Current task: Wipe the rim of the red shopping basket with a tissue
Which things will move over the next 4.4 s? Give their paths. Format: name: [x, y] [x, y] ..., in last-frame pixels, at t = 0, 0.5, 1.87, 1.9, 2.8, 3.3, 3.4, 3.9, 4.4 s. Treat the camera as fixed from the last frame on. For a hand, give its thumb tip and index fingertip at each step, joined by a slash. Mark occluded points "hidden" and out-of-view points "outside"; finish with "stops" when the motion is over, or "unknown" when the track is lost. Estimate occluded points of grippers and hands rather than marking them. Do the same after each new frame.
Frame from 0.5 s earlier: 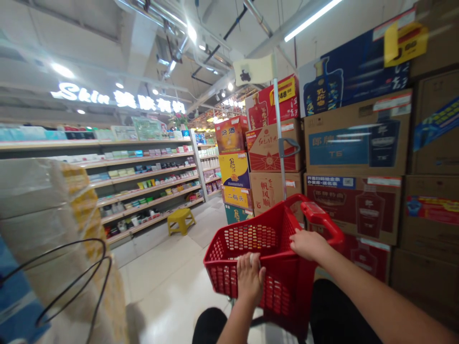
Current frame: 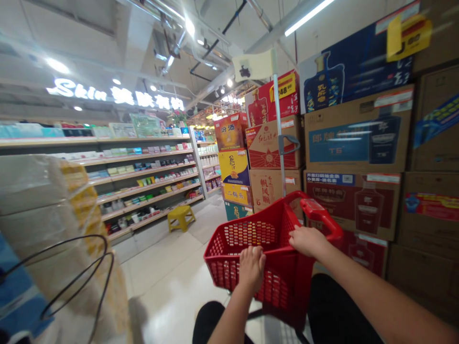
crumpled white tissue: [251, 266] [264, 279] [278, 260] [278, 254] [262, 259] [248, 257] [251, 259] [256, 256] [249, 260]
left hand: [262, 255]/[263, 250] [267, 249]/[268, 252] [276, 252]/[276, 246] [276, 253]/[277, 245] [258, 253]/[261, 249] [242, 252]/[245, 249] [245, 254]/[248, 248] [254, 256]/[255, 249] [245, 256]/[250, 252]
right hand: [292, 237]/[293, 240] [291, 245]/[295, 249] [288, 246]/[292, 250] stops

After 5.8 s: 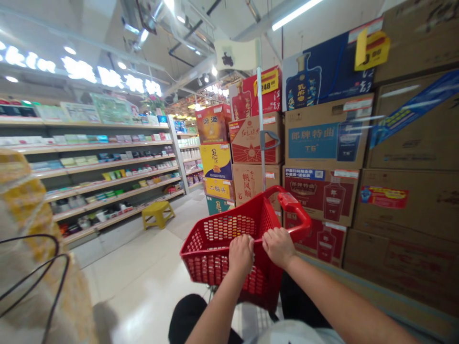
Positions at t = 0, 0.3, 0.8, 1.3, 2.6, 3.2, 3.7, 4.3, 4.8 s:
crumpled white tissue: [252, 254] [253, 254] [253, 258] [254, 254] [261, 246] [257, 261] [247, 261] [232, 264] [222, 263]
left hand: [250, 243]/[250, 242] [252, 242]/[251, 242] [254, 242]/[252, 244] [258, 244]/[253, 241] [266, 251]/[261, 239] [256, 242]/[254, 243] [243, 243]/[244, 245] [230, 250]/[230, 250] [217, 249]/[219, 252]

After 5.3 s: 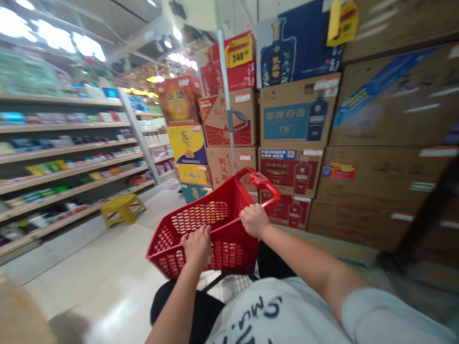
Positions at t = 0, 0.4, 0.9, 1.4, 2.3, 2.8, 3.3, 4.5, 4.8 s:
crumpled white tissue: [209, 256] [237, 237] [240, 235] [238, 235] [227, 225] [237, 221] [238, 222] [251, 230] [255, 224]
left hand: [208, 232]/[208, 233] [237, 220]/[233, 221] [240, 219]/[238, 214] [239, 218]/[238, 221] [219, 221]/[221, 217] [227, 227]/[225, 226] [227, 227]/[223, 232] stops
right hand: [240, 216]/[244, 219] [243, 216]/[245, 216] [243, 218]/[245, 218] [243, 218]/[246, 217] [233, 227]/[232, 224] [239, 224]/[236, 214] [241, 226]/[236, 220] [250, 222]/[244, 217] [254, 212]/[257, 213]

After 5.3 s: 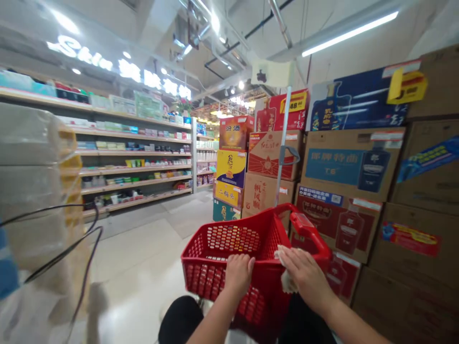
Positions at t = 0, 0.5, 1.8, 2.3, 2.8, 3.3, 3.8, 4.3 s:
small red shopping cart: [247, 269] [249, 268] [252, 264] [243, 252] [242, 251] [240, 252] [237, 251] [237, 249]
crumpled white tissue: [286, 272] [286, 274] [295, 274] [276, 266] [263, 251] [263, 251] [273, 271] [266, 266]
left hand: [251, 257]/[249, 264] [252, 257]/[249, 264] [246, 254]/[244, 263] [256, 250]/[258, 256] [246, 246]/[250, 255] [243, 245]/[246, 255] [236, 244]/[239, 254] [256, 249]/[259, 258]
right hand: [289, 265]/[279, 253] [286, 259]/[282, 253] [296, 254]/[296, 257] [272, 249]/[273, 253] [274, 265]/[265, 256] [276, 262]/[269, 253] [273, 261]/[268, 255] [263, 248]/[267, 256]

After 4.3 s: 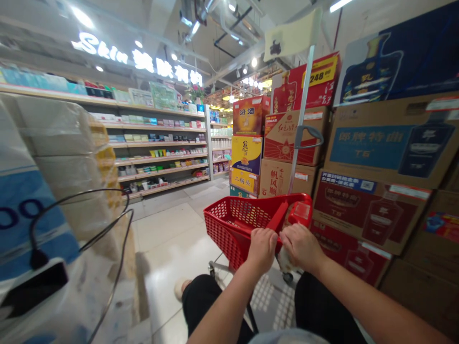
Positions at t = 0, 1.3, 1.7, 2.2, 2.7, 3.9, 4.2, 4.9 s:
small red shopping cart: [255, 234] [266, 232] [271, 231] [269, 231] [266, 226] [265, 225] [264, 224] [255, 225]
crumpled white tissue: [286, 252] [267, 260] [266, 258] [285, 232] [266, 230] [264, 229] [256, 223] [245, 231]
left hand: [275, 235]/[278, 244] [250, 229]/[255, 240] [250, 228]/[256, 239] [250, 215]/[249, 233] [256, 219]/[253, 225] [256, 216]/[252, 223] [253, 216]/[250, 223] [235, 214]/[233, 222]
right hand: [282, 235]/[286, 242] [260, 233]/[266, 240] [268, 243]/[268, 245] [284, 220]/[280, 219] [262, 216]/[262, 216] [258, 212]/[261, 216] [257, 215]/[256, 216] [238, 211]/[241, 213]

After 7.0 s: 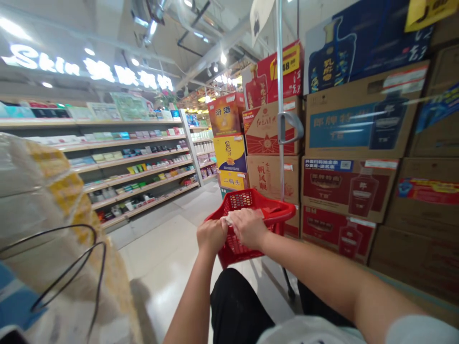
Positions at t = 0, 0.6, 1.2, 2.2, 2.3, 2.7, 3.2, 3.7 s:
crumpled white tissue: [229, 223] [239, 229] [232, 219] [244, 228] [236, 217] [240, 218] [239, 216] [245, 219]
right hand: [233, 221]/[231, 214] [235, 217]/[238, 219] [238, 220]/[236, 211] [240, 217]/[244, 217] [241, 218]/[241, 212] [242, 216]/[244, 212] [244, 217]/[243, 209] [245, 215]/[248, 215]

